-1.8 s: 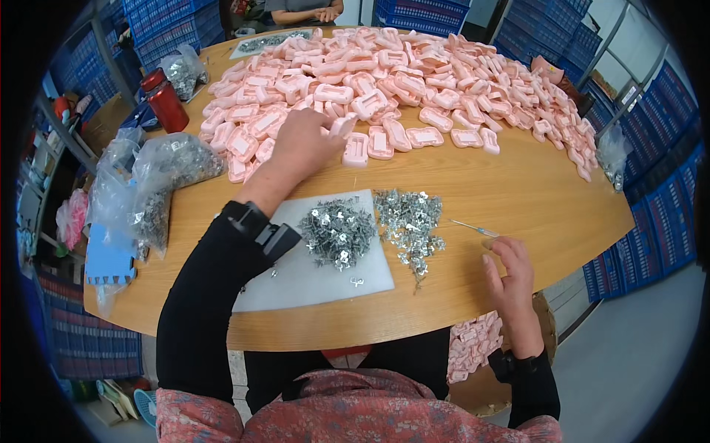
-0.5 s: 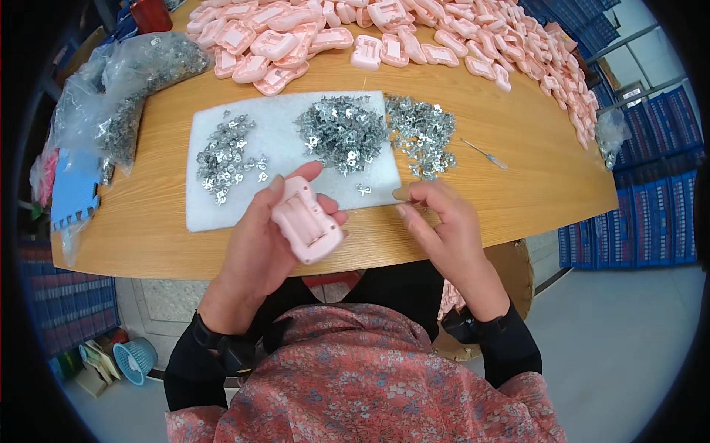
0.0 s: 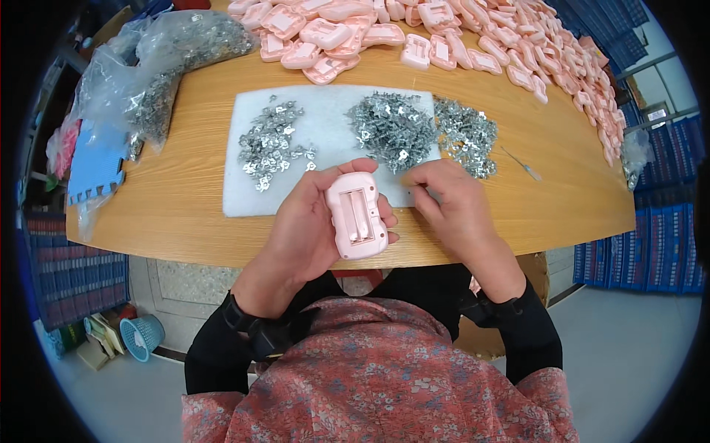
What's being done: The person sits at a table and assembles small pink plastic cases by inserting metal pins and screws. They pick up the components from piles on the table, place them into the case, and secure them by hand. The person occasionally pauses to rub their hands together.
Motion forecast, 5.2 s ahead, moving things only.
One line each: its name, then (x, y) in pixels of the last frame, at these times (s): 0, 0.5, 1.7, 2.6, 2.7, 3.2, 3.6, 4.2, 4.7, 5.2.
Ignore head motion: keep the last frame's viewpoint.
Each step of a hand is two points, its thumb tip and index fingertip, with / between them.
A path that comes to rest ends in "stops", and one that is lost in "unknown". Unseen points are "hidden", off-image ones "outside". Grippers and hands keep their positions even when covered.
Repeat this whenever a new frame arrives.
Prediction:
pink plastic case: (356, 216) (358, 213) (371, 156) (369, 154) (364, 158) (359, 97) (356, 57) (370, 177) (372, 196) (374, 202)
small metal contact pin: (406, 186) (396, 187) (406, 155) (411, 144) (402, 150) (394, 152) (389, 154) (380, 156) hidden hidden
left hand: (331, 170)/(376, 166) (390, 201)/(393, 190) (403, 171)/(396, 113) (331, 65)/(399, 91) (333, 69)/(399, 94) outside/(366, 15) (336, 2)/(379, 16) (342, 103)/(399, 117) (351, 132)/(391, 144) (358, 131)/(400, 150)
right hand: (416, 190)/(413, 179) (407, 192)/(413, 181) (418, 164)/(418, 149) (426, 153)/(435, 144) (419, 153)/(428, 144) (378, 175)/(355, 114) (411, 119)/(423, 45) (401, 158)/(405, 131) (389, 173)/(386, 162) (399, 173)/(399, 153)

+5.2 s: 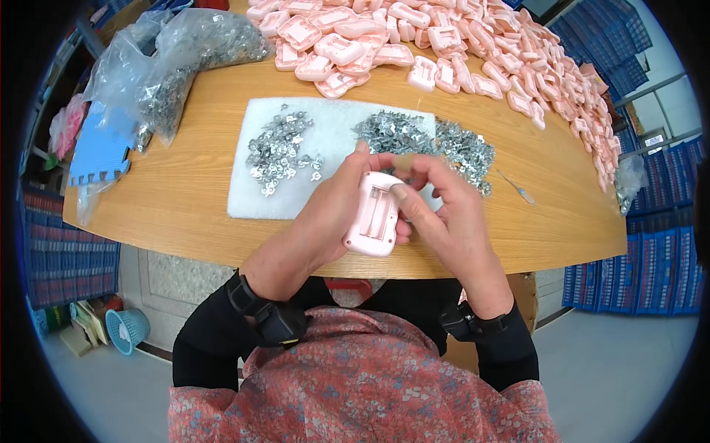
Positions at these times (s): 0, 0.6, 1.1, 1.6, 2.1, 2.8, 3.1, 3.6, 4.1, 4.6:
pink plastic case: (374, 214) (390, 227) (343, 199) (345, 203) (369, 197) (337, 255) (330, 253) (324, 236) (314, 235) (336, 210)
left hand: (364, 145)/(403, 167) (384, 204)/(398, 179) (355, 173)/(380, 175) (361, 172)/(378, 173) (371, 185)/(387, 166) (334, 210)/(371, 226) (326, 209)/(367, 223) (342, 222)/(358, 206) (331, 220)/(346, 199) (363, 212)/(366, 183)
right hand: (401, 188)/(402, 169) (401, 192)/(397, 189) (406, 202)/(401, 189) (373, 235)/(372, 208) (386, 242)/(396, 216) (406, 191)/(408, 181) (382, 179)/(375, 167) (378, 180)/(383, 168) (358, 194)/(348, 182) (374, 218)/(374, 197)

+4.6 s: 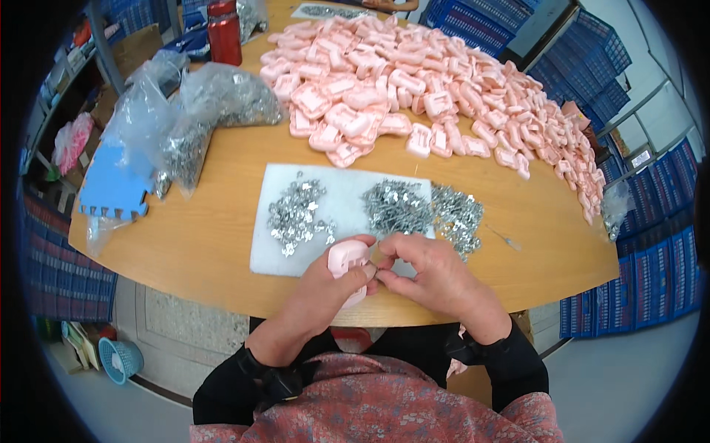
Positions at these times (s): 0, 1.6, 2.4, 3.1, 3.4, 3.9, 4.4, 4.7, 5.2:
pink plastic case: (348, 269) (365, 239) (369, 249) (373, 255) (366, 262) (374, 267) (368, 275) (370, 277) (375, 285)
small metal contact pin: hidden (406, 244) (407, 250) (408, 256) (413, 237) (411, 239) (406, 266) (393, 265) hidden
left hand: (372, 272)/(373, 245) (336, 193)/(387, 201) (374, 206)/(385, 208) (398, 258)/(392, 251) (398, 242)/(396, 243) (403, 238)/(401, 239) (358, 211)/(401, 239) (361, 211)/(402, 238) (371, 229)/(401, 260)
right hand: (383, 277)/(384, 260) (414, 248)/(417, 235) (406, 253)/(410, 231) (414, 252)/(410, 226) (420, 238)/(419, 214) (418, 237)/(419, 222) (413, 266)/(415, 252) (400, 266)/(401, 252) (392, 264)/(393, 250)

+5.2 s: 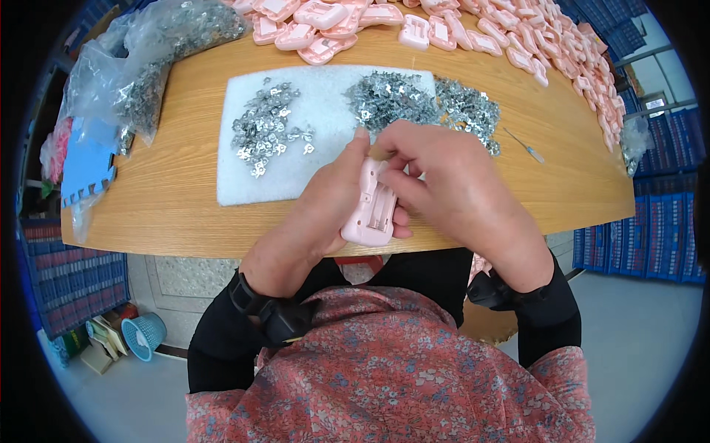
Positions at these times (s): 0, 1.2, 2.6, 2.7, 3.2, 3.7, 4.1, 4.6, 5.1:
left hand: (360, 130)/(403, 168) (363, 137)/(408, 187) unknown
right hand: (389, 172)/(388, 153) (386, 178)/(386, 174) (359, 155)/(313, 117) (356, 146)/(313, 112) (352, 134)/(305, 91) (282, 134)/(314, 98) (272, 134)/(333, 107) (259, 134)/(320, 115) (256, 103)/(314, 99)

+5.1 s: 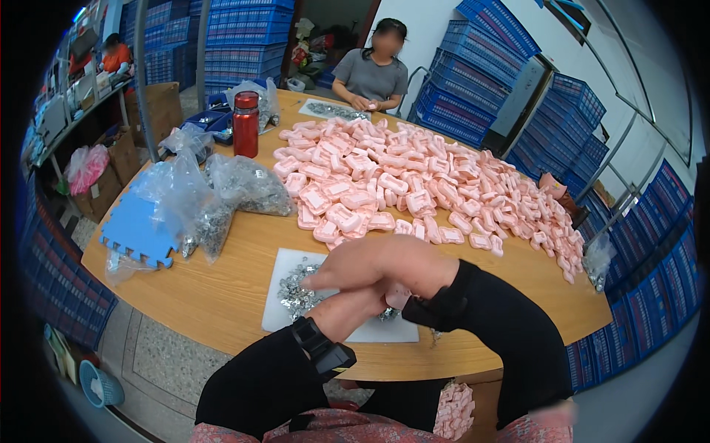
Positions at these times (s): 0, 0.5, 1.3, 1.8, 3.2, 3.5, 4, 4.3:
pink plastic case: hidden (371, 264) (393, 342) (377, 345) (381, 350) (351, 346) (318, 339) (335, 325)
right hand: (314, 277)/(339, 280) (432, 185)/(436, 195) (395, 367)/(411, 314) (397, 366)/(410, 322) (395, 347)/(394, 329) (384, 340)/(387, 323) (372, 311)/(368, 304) (377, 314)/(373, 304)

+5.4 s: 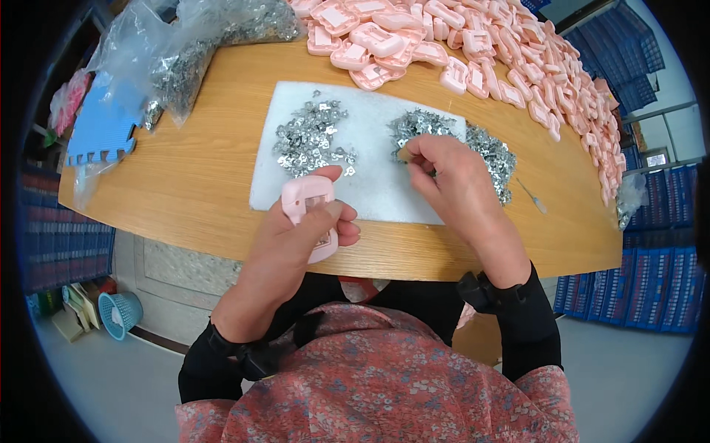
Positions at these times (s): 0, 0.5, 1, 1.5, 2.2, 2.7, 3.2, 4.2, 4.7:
pink plastic case: (311, 217) (307, 220) (342, 217) (364, 219) (367, 209) (397, 204) (390, 213) (401, 236) (373, 228)
small metal contact pin: hidden hidden (371, 191) (377, 195) (395, 192) (402, 191) (409, 190) hidden hidden
left hand: (334, 205)/(335, 176) (324, 205)/(333, 179) (308, 165)/(368, 179) (338, 167)/(387, 187) (343, 159)/(388, 180) (385, 149)/(422, 175) (379, 157)/(419, 188) (404, 216)/(413, 191) (384, 198)/(405, 200)
right hand: (417, 168)/(415, 155) (368, 151)/(363, 141) (382, 200)/(388, 177) (392, 200)/(396, 187) (403, 201)/(403, 185) (418, 189)/(422, 166) (416, 195)/(423, 172) (422, 205)/(420, 182) (422, 214)/(421, 186)

